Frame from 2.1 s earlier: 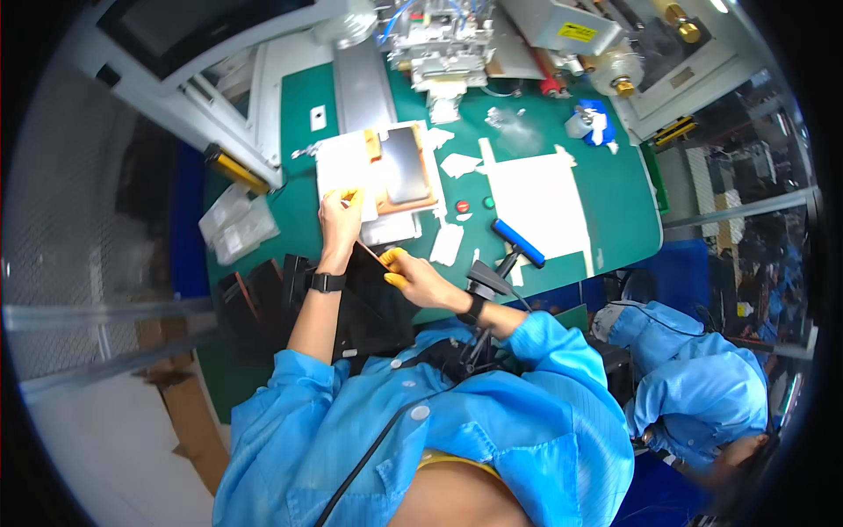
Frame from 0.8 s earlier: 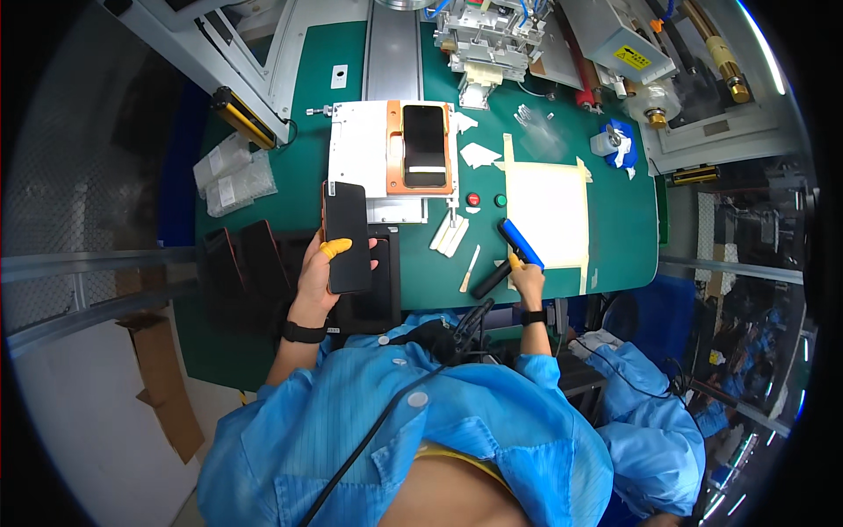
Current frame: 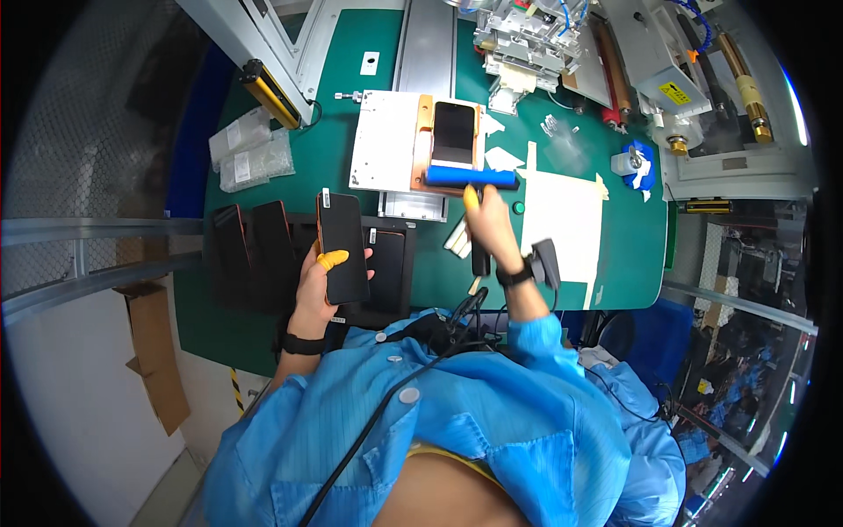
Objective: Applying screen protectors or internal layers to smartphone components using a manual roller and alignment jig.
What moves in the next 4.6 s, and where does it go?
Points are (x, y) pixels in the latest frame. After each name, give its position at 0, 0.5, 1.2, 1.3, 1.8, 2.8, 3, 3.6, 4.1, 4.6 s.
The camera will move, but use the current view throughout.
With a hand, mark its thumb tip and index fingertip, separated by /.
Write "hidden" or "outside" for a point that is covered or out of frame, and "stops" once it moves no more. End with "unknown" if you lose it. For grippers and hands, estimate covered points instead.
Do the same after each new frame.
blue roller with black handle: (472, 188) (543, 229) (553, 239) (543, 246) (540, 260) stops
black phone with orange edge: (342, 248) (364, 247) (373, 250) (366, 251) (262, 239) hidden hidden hidden hidden hidden
black phone with orange edge: (453, 137) (453, 137) (453, 137) (453, 137) (453, 137) (453, 137) (453, 137) (453, 137) (447, 138) (365, 206)
black phone with orange edge: (273, 238) (273, 238) (273, 238) (273, 238) (273, 238) (273, 238) (273, 238) (317, 240) (478, 191) (453, 144)
black slotted tray: (307, 263) (307, 263) (307, 263) (307, 263) (330, 265) (313, 266) (324, 262) (308, 266) stops
left hand: (341, 250)/(343, 228) (361, 249)/(364, 226) (363, 243)/(372, 225) (349, 242)/(365, 230) (252, 254)/(247, 234) (221, 267)/(213, 260) (222, 276)/(214, 267) (298, 184)/(295, 178) (440, 148)/(431, 145) (357, 212)/(363, 187)
right hand: (468, 186)/(474, 196) (540, 225)/(540, 236) (551, 233)/(551, 241) (540, 241)/(539, 249) (414, 262)/(427, 252) (408, 271)/(423, 255) (336, 261)/(333, 241) (335, 253)/(338, 239) (491, 195)/(504, 185) (484, 168)/(491, 159)

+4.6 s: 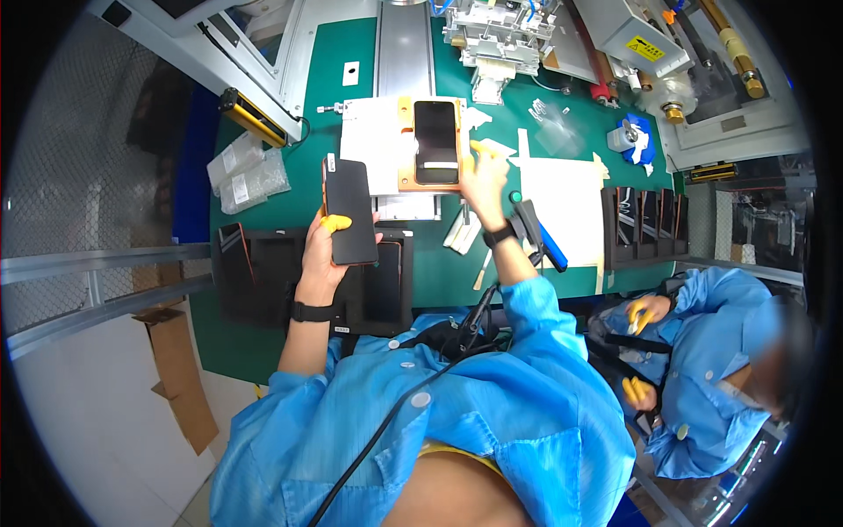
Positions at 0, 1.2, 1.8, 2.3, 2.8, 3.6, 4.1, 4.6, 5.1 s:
blue roller with black handle: (547, 245) (465, 203) (563, 212) (564, 221) (533, 243) (536, 256) stops
black phone with orange edge: (350, 212) (326, 257) (367, 253) (403, 255) (304, 280) (310, 276) stops
black phone with orange edge: (436, 141) (436, 141) (436, 141) (436, 141) (436, 141) (436, 141) (436, 141) (436, 141) (403, 122)
black phone with orange edge: (236, 254) (236, 254) (236, 254) (236, 254) (236, 254) (236, 254) (256, 238) (508, 223) (483, 183)
left hand: (345, 219)/(349, 194) (332, 263)/(335, 238) (350, 257)/(354, 231) (359, 264)/(352, 239) (309, 282)/(288, 258) (345, 309)/(341, 292) (314, 285)/(310, 275) (368, 179)/(362, 175) (413, 146)/(406, 146)
right hand: (470, 159)/(477, 150) (463, 210)/(473, 209) (552, 214)/(554, 218) (557, 220)/(561, 227) (529, 243)/(543, 254) (272, 229)/(274, 227) (275, 247)/(279, 228) (518, 228)/(531, 210) (494, 187)/(504, 172)

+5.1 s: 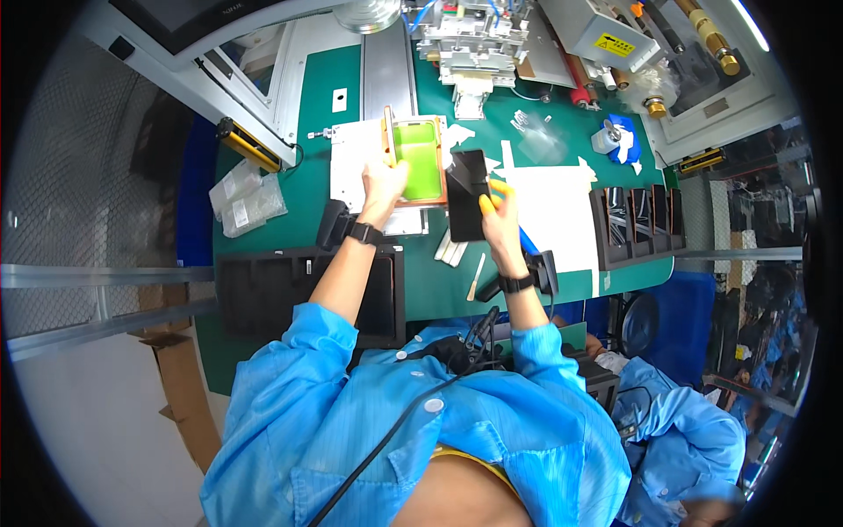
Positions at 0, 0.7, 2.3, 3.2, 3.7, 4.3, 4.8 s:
blue roller with black handle: (524, 244) (524, 249) (511, 217) (426, 168) (448, 194) (312, 250) (323, 247)
black phone with orange edge: (391, 142) (327, 240) (323, 247) (291, 277) (286, 284) (279, 292) (279, 292)
black phone with orange edge: (468, 195) (420, 157) stops
left hand: (403, 166)/(397, 166) (335, 253)/(333, 234) (315, 250)/(334, 243) (259, 280)/(292, 260) (296, 286)/(265, 270) (377, 299)/(376, 300) (384, 302)/(381, 306)
right hand: (483, 200)/(492, 185) (527, 252)/(536, 265) (510, 217)/(511, 227) (442, 165)/(440, 177) (462, 201)/(458, 206) (414, 217)/(437, 221) (409, 218)/(434, 222)

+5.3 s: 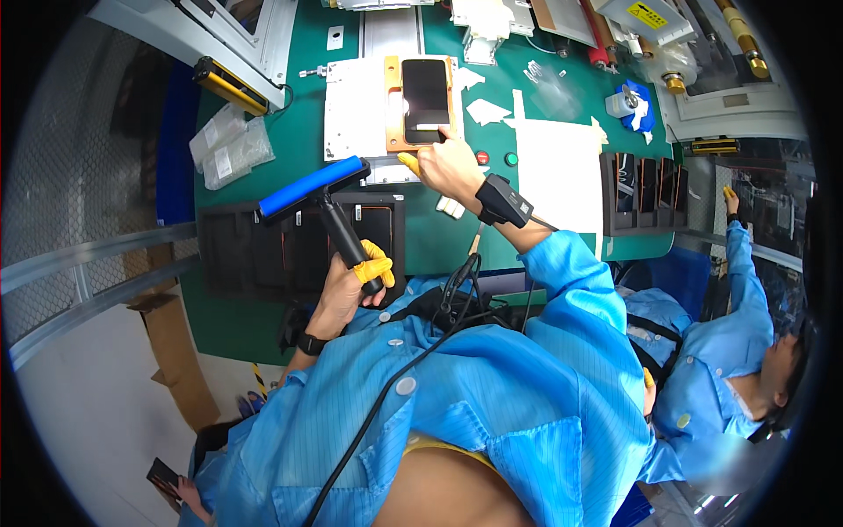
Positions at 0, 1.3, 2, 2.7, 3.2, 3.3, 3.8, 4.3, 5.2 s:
blue roller with black handle: (321, 199) (581, 181) (541, 221) (437, 87) (540, 184) (543, 183) (540, 216) stops
black slotted tray with four phones: (644, 194) (644, 194) (644, 194) (644, 194) (644, 194) (644, 194) (644, 194) (646, 199) (538, 204)
left hand: (385, 261)/(384, 265) (470, 271)/(465, 255) (395, 246)/(398, 235) (347, 268)/(349, 255) (368, 249)/(370, 239) (374, 251)/(376, 241) (399, 236)/(406, 227) (433, 230)/(449, 219) (452, 232)/(447, 176)
right hand: (408, 162)/(435, 169) (575, 173)/(563, 184) (554, 204)/(545, 218) (446, 83)/(448, 104) (536, 177)/(532, 189) (538, 179)/(534, 192) (526, 211)/(525, 221) (594, 199)/(602, 197) (616, 217)/(610, 222)

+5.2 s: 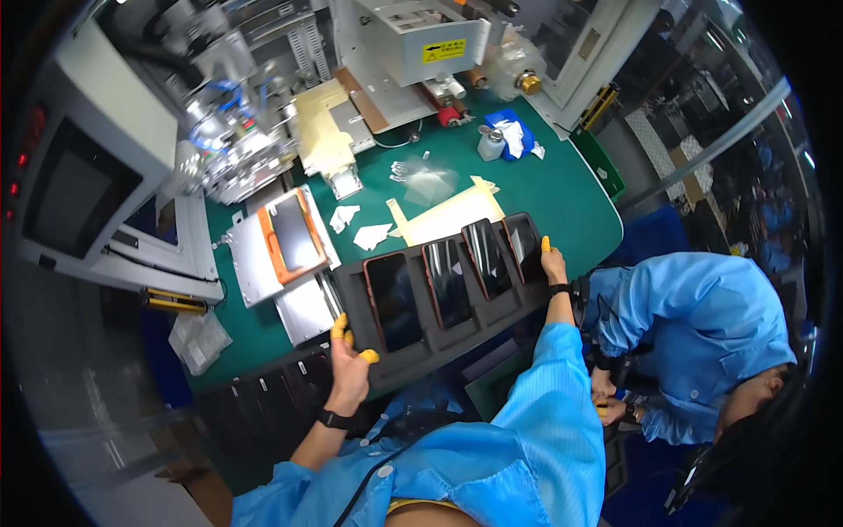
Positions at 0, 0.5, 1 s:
black slotted tray with four phones: (445, 290) (292, 388) (274, 408)
left hand: (372, 355)/(347, 313) (222, 428)/(211, 407) (219, 433)/(211, 417)
right hand: (546, 243)/(546, 250) (409, 332)/(421, 332) (366, 377)/(369, 352)

